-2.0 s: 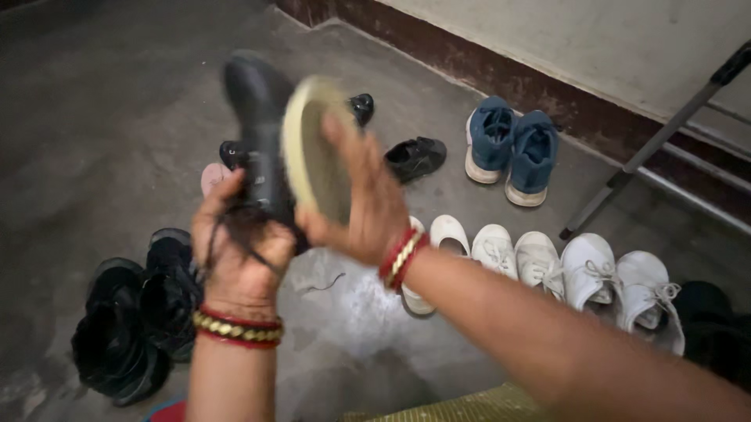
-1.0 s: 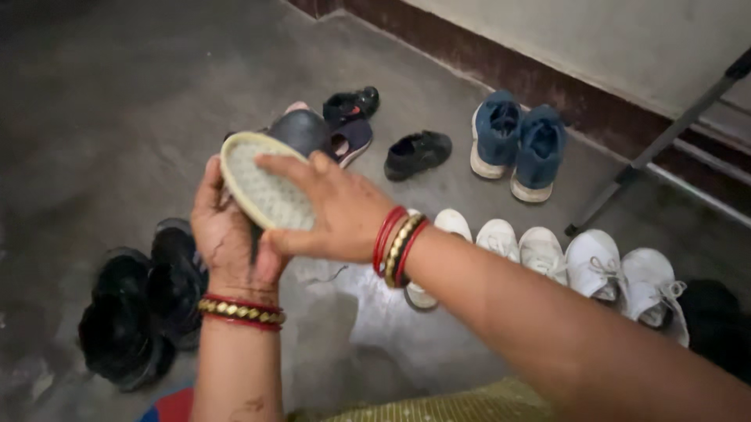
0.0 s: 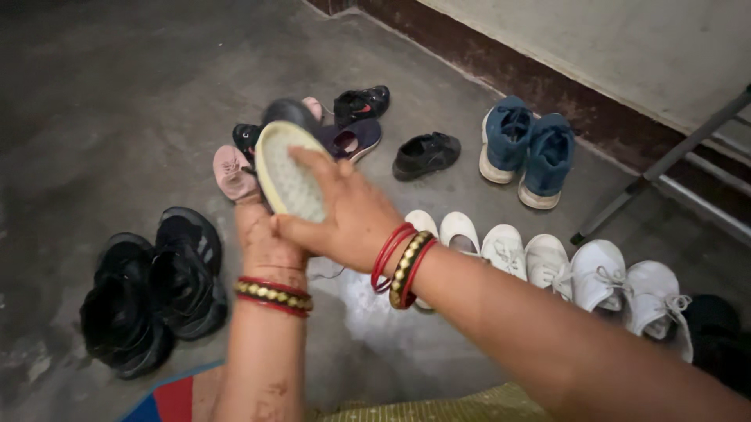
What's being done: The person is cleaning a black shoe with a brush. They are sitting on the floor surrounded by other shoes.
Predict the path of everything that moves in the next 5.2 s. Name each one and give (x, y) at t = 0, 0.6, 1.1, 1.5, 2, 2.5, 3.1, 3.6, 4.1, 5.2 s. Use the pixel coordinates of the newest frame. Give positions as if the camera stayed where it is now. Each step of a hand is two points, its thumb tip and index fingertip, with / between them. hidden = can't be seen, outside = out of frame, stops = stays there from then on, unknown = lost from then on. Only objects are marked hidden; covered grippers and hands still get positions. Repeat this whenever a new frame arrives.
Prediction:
black lace-up shoe: (291, 123) (329, 142) (317, 128) (301, 173) (314, 202) (315, 178) (328, 144) (254, 104) (284, 136) (321, 187)
cream oval scrub brush: (293, 173) (305, 169) (293, 168) (327, 135) (324, 128) (356, 111) (369, 85) (305, 143) (324, 82) (324, 60)
left hand: (260, 165)/(295, 142) (292, 171)/(307, 153) (271, 157)/(284, 140) (273, 147)/(289, 132) (286, 159)/(301, 145) (278, 156)/(284, 141) (314, 140)/(336, 130) (229, 129)/(271, 110) (261, 132)/(279, 119) (281, 151)/(289, 129)
right hand: (291, 221)/(307, 141) (306, 215)/(319, 136) (297, 217)/(303, 127) (320, 189)/(344, 107) (303, 186)/(331, 102) (330, 161)/(366, 91) (340, 127)/(390, 49) (296, 208)/(314, 103) (302, 162)/(336, 60) (306, 148)/(342, 49)

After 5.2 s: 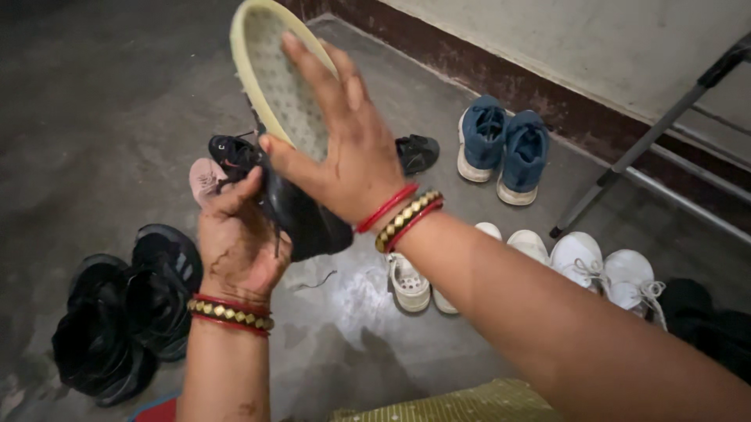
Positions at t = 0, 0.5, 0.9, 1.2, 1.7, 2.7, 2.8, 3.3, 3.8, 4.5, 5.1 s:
black lace-up shoe: (296, 205) (284, 205) (221, 183) (221, 174) (255, 192) (234, 162) (211, 164) (238, 121) (291, 103) (199, 122) (219, 201)
cream oval scrub brush: (285, 82) (293, 118) (303, 227) (273, 166) (304, 155) (336, 204) (320, 208) (337, 163) (357, 139) (291, 119) (266, 155)
left hand: (252, 171)/(260, 148) (256, 189)/(266, 165) (203, 200)/(220, 166) (217, 206)/(235, 165) (245, 215)/(257, 183) (221, 174)/(214, 152) (184, 170)/(191, 153) (312, 159)/(294, 122) (340, 181)/(336, 161) (259, 165)/(286, 149) (244, 171)/(288, 143)
right hand: (273, 169)/(301, 71) (280, 191)/(306, 102) (300, 273)/(299, 194) (264, 225)/(282, 141) (280, 192)/(311, 141) (335, 176)/(319, 195) (328, 176)/(304, 194) (341, 153)/(327, 144) (366, 118)/(332, 125) (256, 172)/(303, 97) (251, 196)/(301, 121)

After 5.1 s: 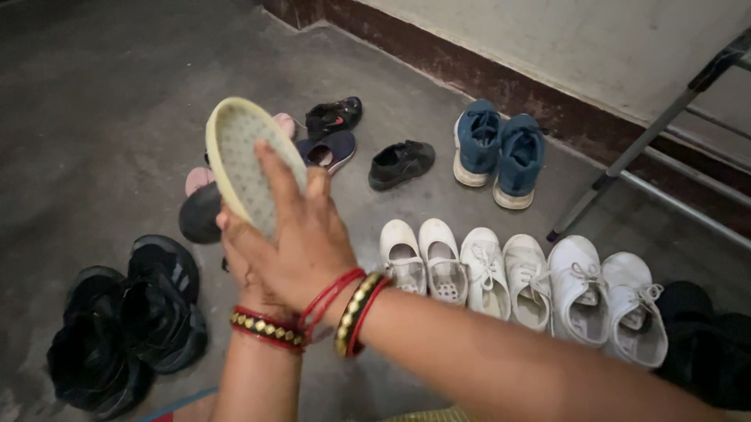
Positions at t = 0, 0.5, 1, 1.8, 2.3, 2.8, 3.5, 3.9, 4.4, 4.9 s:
black lace-up shoe: (209, 211) (219, 200) (165, 156) (290, 155) (293, 164) (292, 160) (219, 145) (160, 153) (203, 129) (178, 132)
cream oval scrub brush: (256, 164) (276, 132) (238, 198) (317, 68) (328, 88) (328, 83) (273, 174) (277, 136) (271, 131) (255, 172)
left hand: (234, 180)/(278, 151) (240, 185)/(272, 152) (136, 163)/(174, 148) (261, 159)/(272, 189) (272, 165)/(273, 195) (275, 165)/(273, 200) (207, 164)/(218, 183) (116, 163)/(149, 192) (192, 153)/(205, 200) (161, 156)/(189, 193)
right hand: (241, 205)/(290, 130) (261, 184)/(301, 124) (236, 251)/(247, 169) (279, 124)/(319, 73) (287, 130)/(330, 92) (292, 111)/(336, 80) (245, 206)/(291, 157) (246, 184)/(293, 119) (240, 185)/(282, 100) (222, 213)/(269, 138)

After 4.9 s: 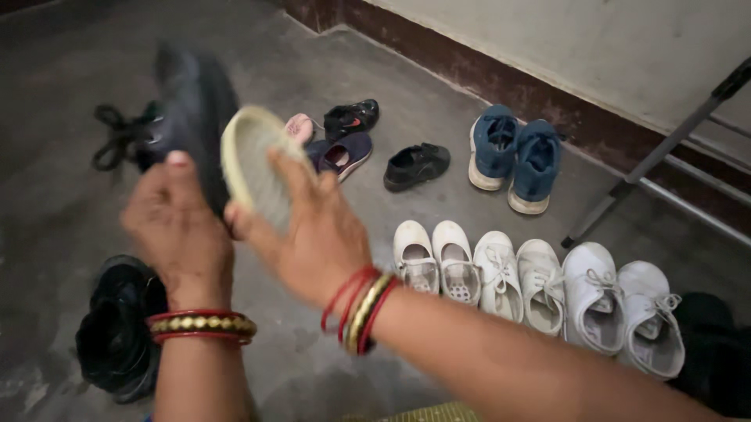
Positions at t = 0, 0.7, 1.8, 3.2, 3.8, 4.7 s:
black lace-up shoe: (194, 129) (207, 123) (251, 172) (309, 216) (297, 245) (322, 273)
cream oval scrub brush: (268, 170) (274, 119) (332, 187) (317, 109) (316, 166) (327, 176)
left hand: (177, 151)/(203, 189) (191, 144)/(203, 191) (211, 167)/(223, 160) (293, 225)/(315, 219) (279, 256)/(293, 247) (318, 302)/(319, 300)
right hand: (235, 210)/(283, 137) (239, 164)/(289, 103) (317, 196)/(325, 182) (281, 158)/(318, 94) (290, 193)/(318, 158) (307, 198)/(342, 158)

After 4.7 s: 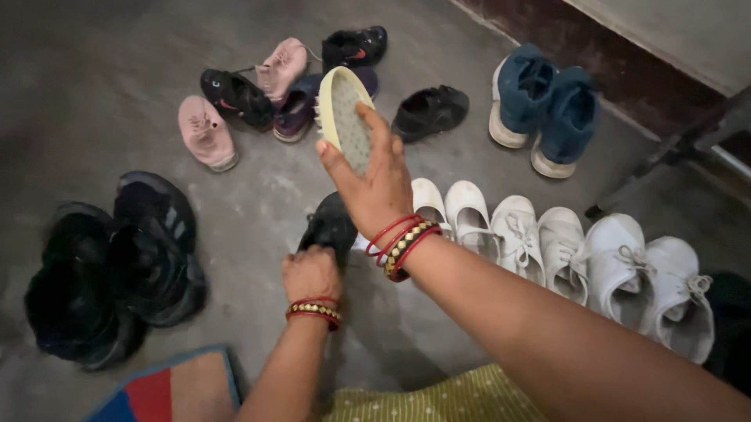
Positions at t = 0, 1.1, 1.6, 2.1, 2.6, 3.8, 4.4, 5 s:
black lace-up shoe: (330, 230) (315, 224) (329, 254) (329, 249) (328, 242) (268, 144) (241, 60) (267, 32)
cream oval scrub brush: (345, 121) (364, 97) (378, 110) (348, 169) (334, 198) (273, 68) (199, 130) (247, 69)
left hand: (325, 260)/(326, 258) (316, 244)/(310, 239) (327, 285)/(327, 285) (309, 240)/(319, 243) (304, 236)/(319, 235) (219, 128)/(247, 107) (167, 115)/(200, 78) (76, 90)/(220, 64)
right hand: (320, 145)/(364, 99) (333, 127)/(384, 81) (349, 132)/(402, 88) (331, 196)/(363, 153) (326, 237)/(342, 184) (276, 152)/(284, 57) (243, 196)/(214, 85) (280, 161)/(258, 45)

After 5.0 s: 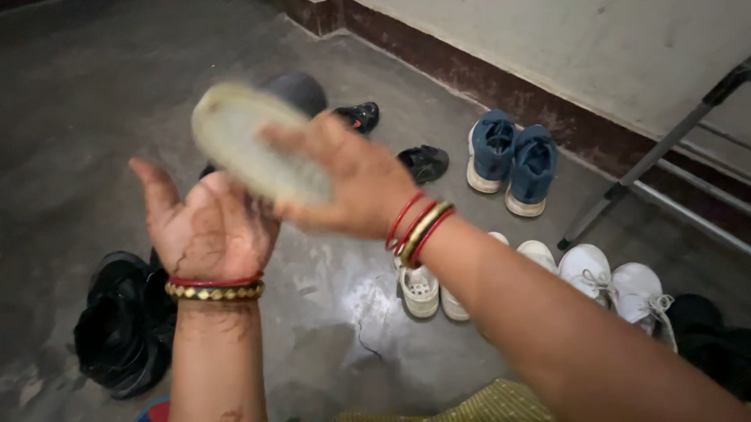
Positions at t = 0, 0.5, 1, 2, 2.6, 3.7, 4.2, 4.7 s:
black lace-up shoe: (276, 117) (222, 160) (241, 167) (235, 127) (221, 165) (138, 154) (114, 238) (160, 180)
cream oval scrub brush: (263, 145) (303, 88) (306, 101) (199, 180) (328, 90) (231, 149) (210, 177) (322, 164)
left hand: (136, 166)/(241, 142) (228, 166)/(270, 179) (305, 205)/(300, 196) (298, 201)/(287, 182) (286, 200)/(274, 182) (200, 197)/(217, 165) (179, 225)/(201, 186) (181, 201)/(179, 167)
right hand: (286, 210)/(271, 128) (295, 152)/(307, 78) (265, 175)/(278, 89) (256, 243)/(245, 151) (280, 146)/(311, 55) (275, 237)/(258, 143) (237, 251)/(224, 143) (344, 133)/(301, 175)

